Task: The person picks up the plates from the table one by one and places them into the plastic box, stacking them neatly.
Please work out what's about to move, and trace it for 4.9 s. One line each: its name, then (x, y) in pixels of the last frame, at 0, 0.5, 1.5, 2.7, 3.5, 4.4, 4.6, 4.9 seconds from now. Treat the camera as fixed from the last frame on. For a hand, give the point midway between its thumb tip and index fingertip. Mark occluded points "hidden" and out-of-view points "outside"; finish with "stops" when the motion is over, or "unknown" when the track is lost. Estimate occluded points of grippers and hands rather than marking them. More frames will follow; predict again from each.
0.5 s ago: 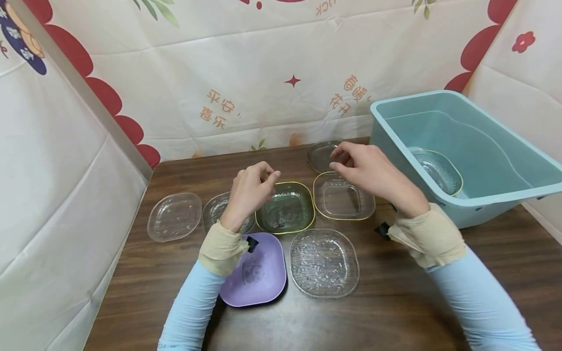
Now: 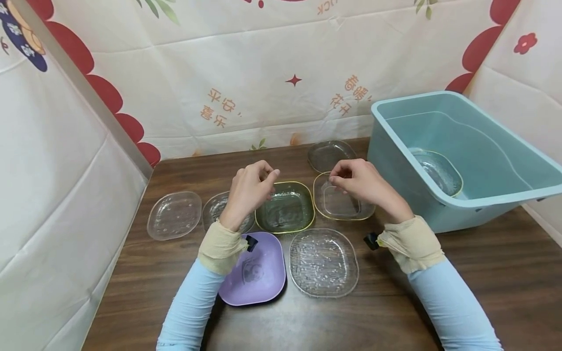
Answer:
smoky gray transparent plate: (332, 156) (332, 156) (332, 156) (323, 146) (299, 160) (308, 180) (312, 182) (315, 178)
left hand: (288, 175) (296, 168) (318, 152) (308, 144) (280, 154) (287, 175) (290, 175) (293, 168)
right hand: (340, 181) (345, 177) (355, 175) (349, 175) (350, 161) (338, 163) (337, 166) (341, 162)

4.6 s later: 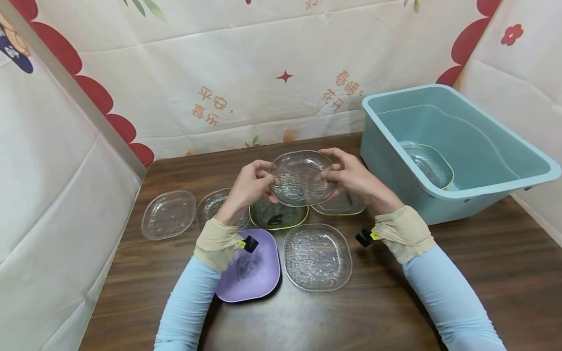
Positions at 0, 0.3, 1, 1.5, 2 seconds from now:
smoky gray transparent plate: (302, 177) (305, 174) (319, 161) (325, 156) (345, 142)
right hand: (329, 162) (333, 158) (349, 146) (353, 141) (376, 129)

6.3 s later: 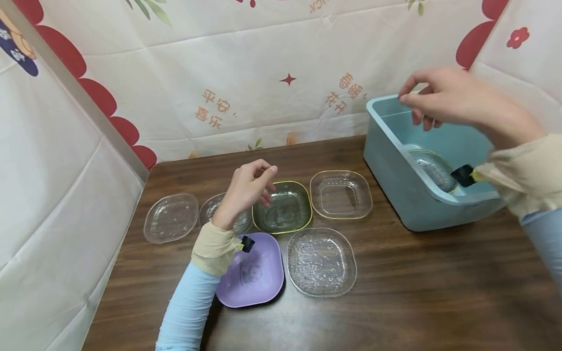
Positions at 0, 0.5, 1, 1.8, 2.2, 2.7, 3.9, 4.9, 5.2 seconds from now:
clear textured plate: (171, 218) (171, 218) (171, 218) (171, 218) (171, 218) (171, 218) (162, 209) (245, 184) (271, 183)
left hand: (287, 172) (287, 172) (287, 173) (283, 171) (241, 170) (175, 198) (148, 210) (226, 183) (252, 179)
right hand: (408, 103) (348, 157) (332, 174) (333, 175) (332, 177) (333, 177) (328, 180) (326, 176) (326, 170)

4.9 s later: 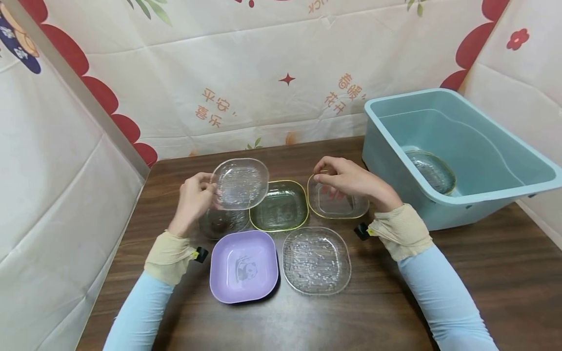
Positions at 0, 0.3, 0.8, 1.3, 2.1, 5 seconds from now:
clear textured plate: (240, 183) (265, 182) (294, 179) (303, 179) (328, 161) (431, 169)
left hand: (225, 181) (250, 178) (277, 173) (288, 174) (293, 173) (293, 177)
right hand: (323, 176) (323, 170) (326, 166) (333, 167) (360, 143) (447, 155)

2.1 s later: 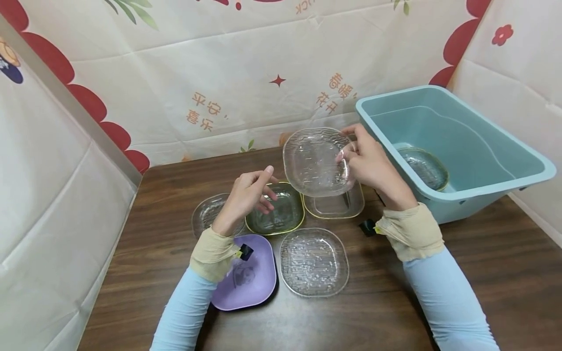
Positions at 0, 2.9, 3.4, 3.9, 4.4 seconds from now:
clear textured plate: (320, 162) (422, 165) stops
right hand: (352, 142) (437, 151) unknown

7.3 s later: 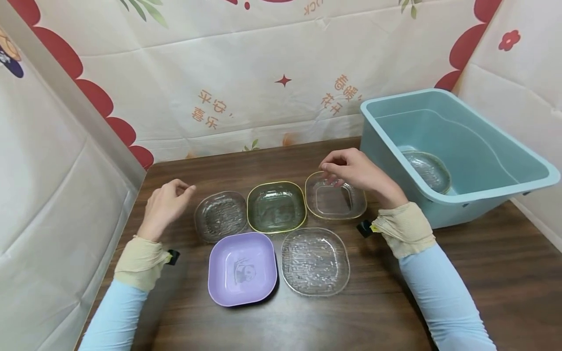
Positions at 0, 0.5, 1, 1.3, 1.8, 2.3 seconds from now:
smoky gray transparent plate: (221, 216) (221, 216) (224, 217) (225, 216) (221, 200) (258, 193)
left hand: (202, 188) (194, 206) (213, 211) (211, 208) (204, 191) (240, 181)

